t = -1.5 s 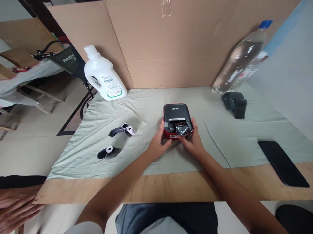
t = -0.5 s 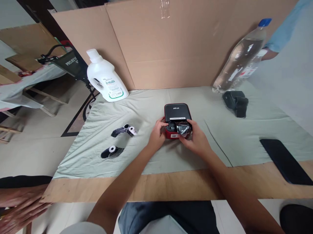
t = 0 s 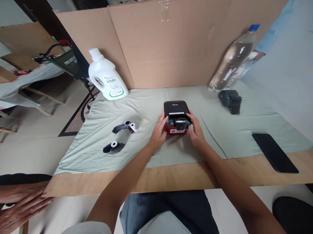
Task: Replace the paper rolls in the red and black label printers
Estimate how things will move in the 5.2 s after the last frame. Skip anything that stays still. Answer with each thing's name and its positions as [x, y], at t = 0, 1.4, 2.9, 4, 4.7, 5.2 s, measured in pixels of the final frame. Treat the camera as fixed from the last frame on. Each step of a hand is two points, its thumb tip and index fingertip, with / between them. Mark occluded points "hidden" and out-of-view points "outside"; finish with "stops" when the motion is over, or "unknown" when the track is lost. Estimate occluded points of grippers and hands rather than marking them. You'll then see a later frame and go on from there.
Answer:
red label printer with black lid: [177, 118] [177, 117] [177, 113] [178, 110] [176, 112] [176, 112]
black paper roll with white core: [181, 124] [179, 115] [124, 115] stops
black paper roll with white core: [114, 146] [114, 146] [114, 146] [144, 125] [176, 114] [176, 115]
left hand: [165, 131]/[169, 117] [163, 132]/[170, 117] [167, 133]/[171, 119] [175, 126]/[173, 111] [176, 132]/[178, 129] [174, 132]/[181, 126]
right hand: [186, 126]/[185, 114] [179, 116]/[176, 116] [106, 129]/[110, 129] [146, 119]/[148, 114] [179, 112]/[172, 111] [177, 111]/[171, 111]

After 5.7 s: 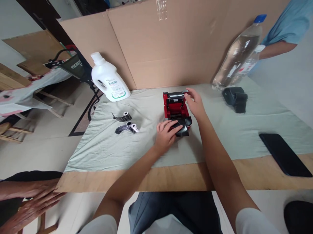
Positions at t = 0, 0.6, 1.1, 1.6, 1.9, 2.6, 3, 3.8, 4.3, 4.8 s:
red label printer with black lid: [177, 113] [178, 115] [178, 115] [178, 117] [177, 116] [178, 116] [178, 117] [179, 116] [174, 114] [124, 104]
black paper roll with white core: [126, 116] [126, 116] [126, 116] [126, 116] [126, 116] [116, 122] [109, 125] [106, 139] stops
left hand: [172, 132]/[181, 127] [173, 130]/[176, 120] [174, 129]/[166, 111] [172, 128]/[165, 113] [171, 128]/[166, 116] [133, 114]/[131, 107] [110, 116]/[109, 117] [141, 129]/[144, 124] [166, 115]/[168, 118] [116, 103]/[119, 107]
right hand: [184, 93]/[184, 89] [187, 113]/[186, 102] [186, 113]/[185, 103] [188, 112]/[185, 106] [187, 113]/[186, 105] [189, 113]/[186, 107] [189, 113]/[185, 107] [189, 113]/[185, 110] [177, 127]/[179, 122] [128, 113]/[127, 105]

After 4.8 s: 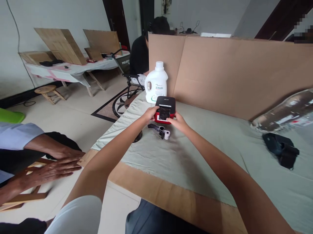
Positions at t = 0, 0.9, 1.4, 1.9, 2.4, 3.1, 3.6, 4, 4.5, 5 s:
small black label printer: [280, 148] [280, 148] [279, 144] [266, 146] [212, 142] stops
left hand: [159, 107]/[159, 111] [165, 107]/[167, 107] [205, 194]/[211, 178] [207, 195]/[212, 179] [207, 195]/[211, 178] [206, 196]/[210, 178] [206, 127]/[205, 125] [201, 139]/[203, 134] [203, 142]/[204, 134] [204, 139]/[207, 133]
right hand: [166, 119]/[167, 111] [184, 130]/[183, 121] [266, 148]/[296, 144] [256, 146]/[291, 148] [204, 143]/[226, 138] [207, 141]/[226, 139] [224, 134]/[218, 130] [228, 135]/[216, 132] stops

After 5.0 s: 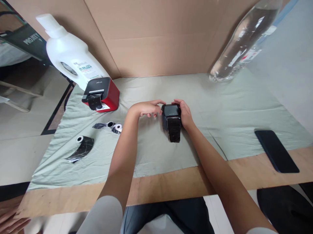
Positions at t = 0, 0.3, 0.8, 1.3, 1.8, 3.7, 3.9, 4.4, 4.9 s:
black paper roll with white core: [174, 129] [174, 129] [174, 129] [174, 129] [174, 129] [171, 112] [172, 111] [156, 90] [143, 80]
left hand: [160, 115]/[166, 106] [161, 119]/[166, 108] [162, 119]/[166, 108] [161, 118]/[166, 108] [159, 118]/[166, 107] [168, 115]/[167, 110] [167, 114]/[167, 110] [152, 85]/[155, 87] [150, 84]/[144, 79]

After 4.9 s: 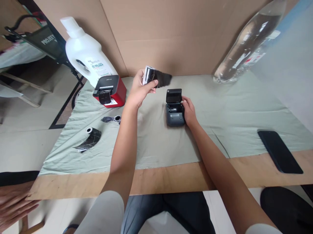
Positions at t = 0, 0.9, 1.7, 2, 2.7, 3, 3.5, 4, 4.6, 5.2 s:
black paper roll with white core: [93, 134] [93, 134] [93, 134] [90, 135] [135, 114] [168, 113] [172, 114] [175, 107] [174, 109] [176, 117]
black paper roll with white core: [152, 77] [99, 151] [110, 144] stops
left hand: [158, 81]/[152, 76] [106, 148]/[96, 145] [119, 141]/[103, 132] [94, 136]/[88, 136] [134, 119]/[125, 109] [169, 118]/[162, 109] [170, 120]/[163, 108] [182, 130]/[182, 120] [181, 130]/[182, 122] [179, 133]/[181, 133]
right hand: [183, 99]/[180, 97] [183, 100]/[179, 98] [183, 99]/[180, 98] [182, 100]/[180, 98] [184, 98]/[183, 95] [174, 108]/[172, 112] [170, 118]/[167, 115] [175, 106]/[170, 102] [175, 107]/[173, 108] [180, 101]/[180, 99]

